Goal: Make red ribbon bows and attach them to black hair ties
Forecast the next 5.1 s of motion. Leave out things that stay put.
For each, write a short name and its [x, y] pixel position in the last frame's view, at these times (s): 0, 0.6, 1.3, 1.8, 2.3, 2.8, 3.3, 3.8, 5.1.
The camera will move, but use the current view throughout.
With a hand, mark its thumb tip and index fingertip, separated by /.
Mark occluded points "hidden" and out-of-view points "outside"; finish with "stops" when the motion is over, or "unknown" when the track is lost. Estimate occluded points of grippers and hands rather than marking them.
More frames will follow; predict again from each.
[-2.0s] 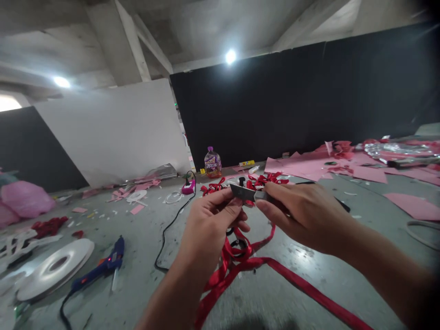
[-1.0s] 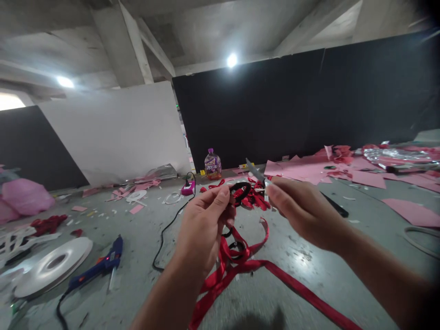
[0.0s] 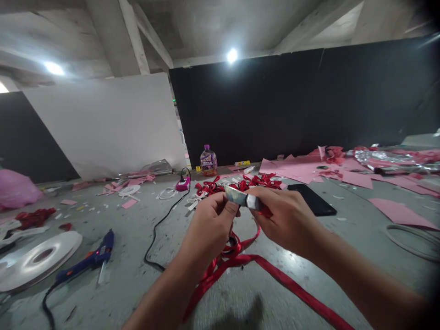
red utility knife: [252, 202] [270, 197] [245, 201] [245, 198] [246, 199] [246, 199] [246, 201] [258, 207] [260, 211]
black hair tie: [238, 210] [241, 211] [233, 189] [235, 189] [237, 190] [235, 188] [242, 192] [239, 195] [240, 195]
left hand: [241, 199]/[238, 215] [241, 199]/[237, 215] [227, 190]/[224, 196] [230, 190]/[228, 199] [232, 196]/[236, 198] [234, 196]/[237, 202] [239, 197]/[238, 206] [236, 193]/[230, 206] [238, 205]/[244, 208]
right hand: [254, 207]/[243, 205] [246, 198]/[258, 213] [242, 207]/[257, 211] [243, 204]/[259, 209] [241, 205]/[260, 213] [242, 204]/[262, 214] [243, 203]/[264, 219] [253, 189]/[267, 223] [256, 211]/[243, 201]

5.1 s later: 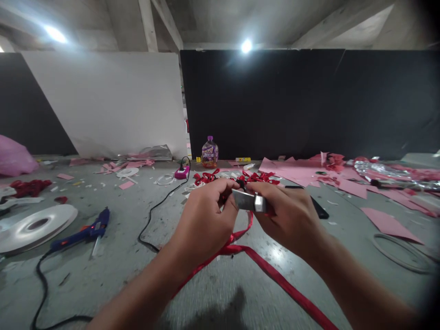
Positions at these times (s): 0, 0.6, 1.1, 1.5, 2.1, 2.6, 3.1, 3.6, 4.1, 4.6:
red utility knife: [259, 204] [285, 190] [283, 191] [284, 191] [283, 190] [273, 188] [272, 188] [273, 189] [259, 199] [271, 186]
black hair tie: [241, 186] [242, 212] [244, 217] [247, 218] [247, 216] [242, 202] [243, 199] [246, 197] [246, 193] [245, 203]
left hand: [239, 196]/[244, 199] [251, 202]/[245, 213] [253, 202]/[247, 212] [254, 207]/[249, 210] [251, 203]/[246, 212] [238, 186]/[235, 199] [234, 192]/[244, 183] [238, 196]/[247, 188] [240, 200]/[241, 204] [237, 194]/[240, 207]
right hand: [255, 203]/[243, 192] [257, 201]/[259, 215] [258, 203]/[266, 212] [260, 204]/[264, 210] [257, 203]/[264, 209] [246, 189]/[244, 195] [247, 186]/[249, 194] [248, 188]/[251, 204] [248, 202]/[260, 213] [249, 195]/[249, 200]

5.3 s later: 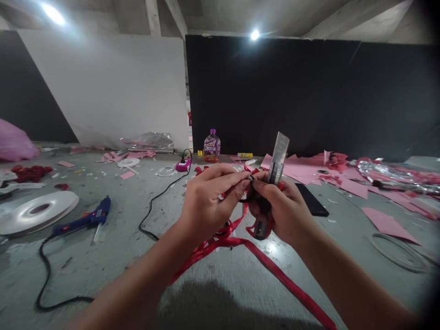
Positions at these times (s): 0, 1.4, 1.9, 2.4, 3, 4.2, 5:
red utility knife: [273, 181] [267, 187] [270, 187] [270, 190] [275, 188] [270, 190] [287, 179]
black hair tie: [247, 191] [245, 201] [248, 205] [250, 209] [252, 206] [249, 206] [252, 194]
left hand: [246, 183]/[253, 177] [242, 190]/[249, 184] [243, 188]/[245, 193] [244, 197]/[240, 199] [244, 188]/[246, 191] [238, 190]/[237, 195] [242, 183]/[244, 192]
right hand: [252, 182]/[254, 191] [252, 184]/[251, 193] [249, 185]/[252, 197] [248, 190]/[256, 203] [252, 190]/[255, 197] [248, 188]/[250, 197] [258, 185]/[261, 196]

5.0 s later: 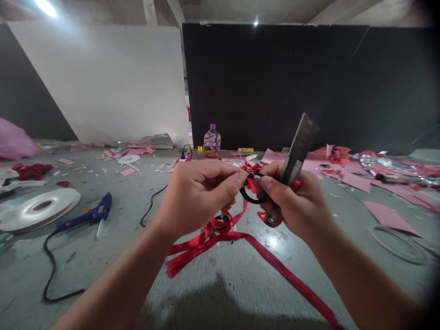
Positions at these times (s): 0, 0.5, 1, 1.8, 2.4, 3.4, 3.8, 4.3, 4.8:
red utility knife: [289, 172] [282, 180] [280, 182] [282, 181] [271, 181] hidden hidden [298, 181] [296, 193]
black hair tie: [253, 188] [250, 172] [249, 179] [246, 177] [246, 176] [250, 173] [248, 174] [247, 186] [249, 195]
left hand: [243, 177]/[244, 186] [248, 182]/[250, 187] [240, 186]/[235, 206] [240, 182]/[244, 195] [239, 186]/[240, 197] [249, 183]/[249, 182] [259, 185]/[234, 180] [255, 183]/[252, 194] [252, 185]/[243, 201]
right hand: [259, 178]/[262, 190] [258, 184]/[257, 192] [256, 190]/[258, 201] [252, 187]/[254, 198] [245, 180]/[253, 196] [255, 175]/[257, 191] [260, 175]/[258, 194] [256, 179]/[269, 208] [249, 184]/[264, 206]

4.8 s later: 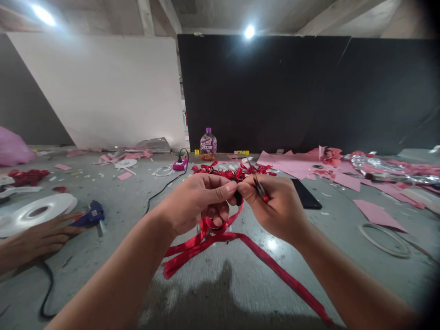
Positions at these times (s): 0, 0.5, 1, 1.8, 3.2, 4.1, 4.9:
red utility knife: [261, 190] [265, 207] [254, 226] stops
black hair tie: [237, 195] [217, 176] [227, 180] [248, 193] [238, 183] [239, 185] [230, 195]
left hand: [240, 186]/[233, 200] [225, 181]/[219, 190] [232, 192]/[226, 200] [244, 189]/[240, 202] [241, 180]/[235, 186] [233, 188]/[240, 192] [241, 182]/[243, 194]
right hand: [237, 184]/[252, 205] [243, 192]/[247, 198] [237, 185]/[235, 182] [238, 184]/[236, 188] [246, 176]/[240, 173] [241, 183]/[235, 185] [243, 185]/[235, 183]

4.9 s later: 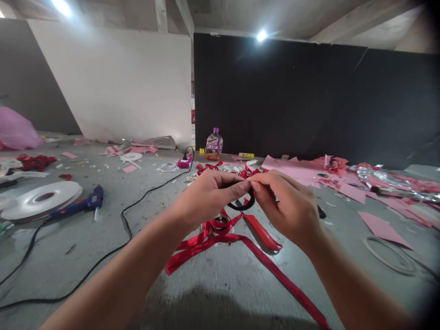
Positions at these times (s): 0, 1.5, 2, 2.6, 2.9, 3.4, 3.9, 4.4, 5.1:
black hair tie: [241, 196] [236, 206] [249, 207] hidden hidden hidden hidden [235, 256] [232, 261]
left hand: [255, 184]/[254, 197] [240, 192]/[228, 197] [242, 207]/[238, 213] [245, 246]/[243, 250] [243, 266]/[237, 269] [236, 262]/[232, 271] [240, 268]/[236, 274] [238, 254]/[240, 256] [242, 255]/[236, 270]
right hand: [255, 187]/[247, 185] [251, 194]/[242, 190] [253, 207]/[250, 209] [256, 246]/[254, 254] [245, 258]/[239, 263] [242, 258]/[239, 268] [241, 256]/[241, 267] [248, 258]/[242, 247] [246, 260]/[236, 252]

